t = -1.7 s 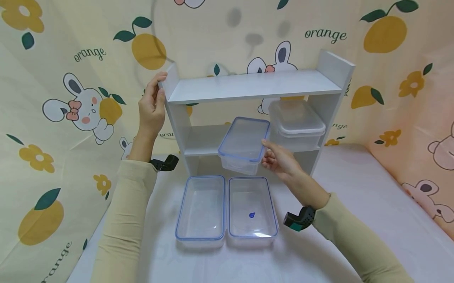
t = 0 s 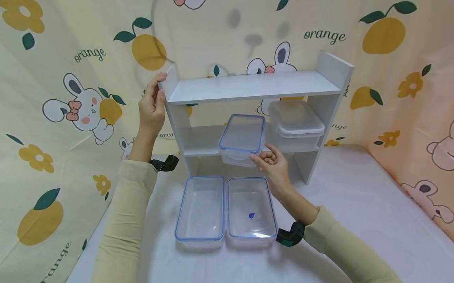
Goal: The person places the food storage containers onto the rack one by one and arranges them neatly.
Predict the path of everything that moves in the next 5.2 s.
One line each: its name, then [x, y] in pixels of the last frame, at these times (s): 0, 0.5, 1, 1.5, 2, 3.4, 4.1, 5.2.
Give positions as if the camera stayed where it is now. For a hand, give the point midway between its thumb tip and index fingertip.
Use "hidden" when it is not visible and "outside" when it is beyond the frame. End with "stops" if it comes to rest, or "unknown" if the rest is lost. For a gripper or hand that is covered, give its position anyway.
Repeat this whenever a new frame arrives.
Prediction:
small clear container with blue-rimmed lid: [242, 139] [242, 139] [242, 139] [242, 138] [243, 138] [254, 133] [253, 130] [254, 129]
right hand: [264, 150] [261, 160] [243, 169] [235, 168] [237, 167] [253, 158] [254, 156] [258, 156]

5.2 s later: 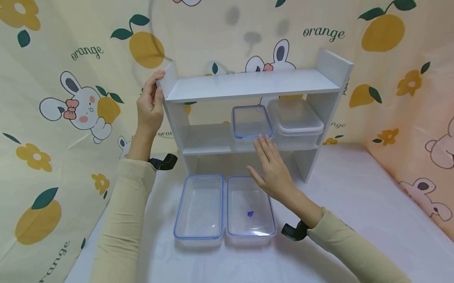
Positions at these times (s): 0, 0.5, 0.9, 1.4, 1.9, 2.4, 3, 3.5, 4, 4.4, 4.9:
right hand: [256, 154] [264, 170] [270, 180] [273, 191] [276, 199] [273, 205] [272, 206] [271, 208] [271, 208] [271, 206] [275, 204]

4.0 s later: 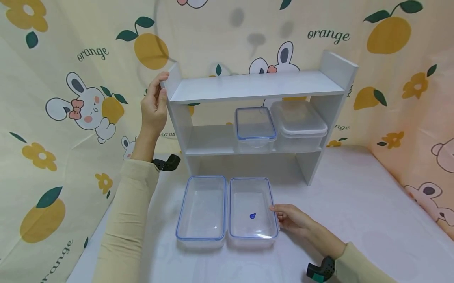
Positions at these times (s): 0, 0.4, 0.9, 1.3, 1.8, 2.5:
large clear container with blue lid valve: [253, 212] [254, 212] [256, 209] [258, 210] [261, 209] [265, 207]
right hand: [274, 210] [274, 208] [278, 206] [279, 204] [283, 203] [288, 201]

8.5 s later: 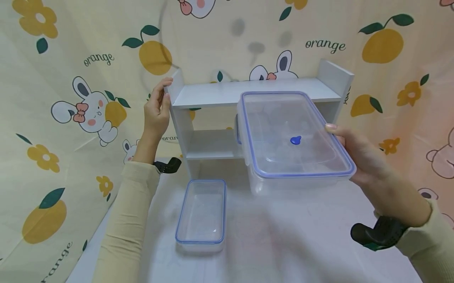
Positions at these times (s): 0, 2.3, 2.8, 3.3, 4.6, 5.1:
large clear container with blue lid valve: [291, 144] [275, 99] [272, 97] [271, 94] [266, 85] [265, 85]
right hand: [324, 129] [309, 76] [305, 75] [302, 73] [294, 69] [296, 69]

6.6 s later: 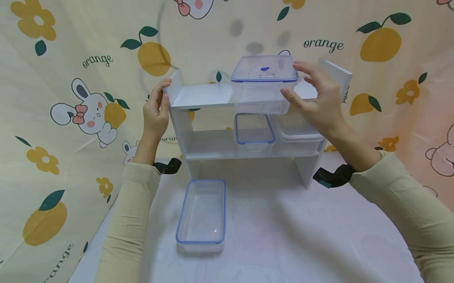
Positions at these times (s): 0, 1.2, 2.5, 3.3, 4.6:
large clear container with blue lid valve: [264, 84] [278, 82] [300, 80] [302, 78] [314, 76]
right hand: [291, 77] [300, 78] [321, 75] [301, 84] [324, 82]

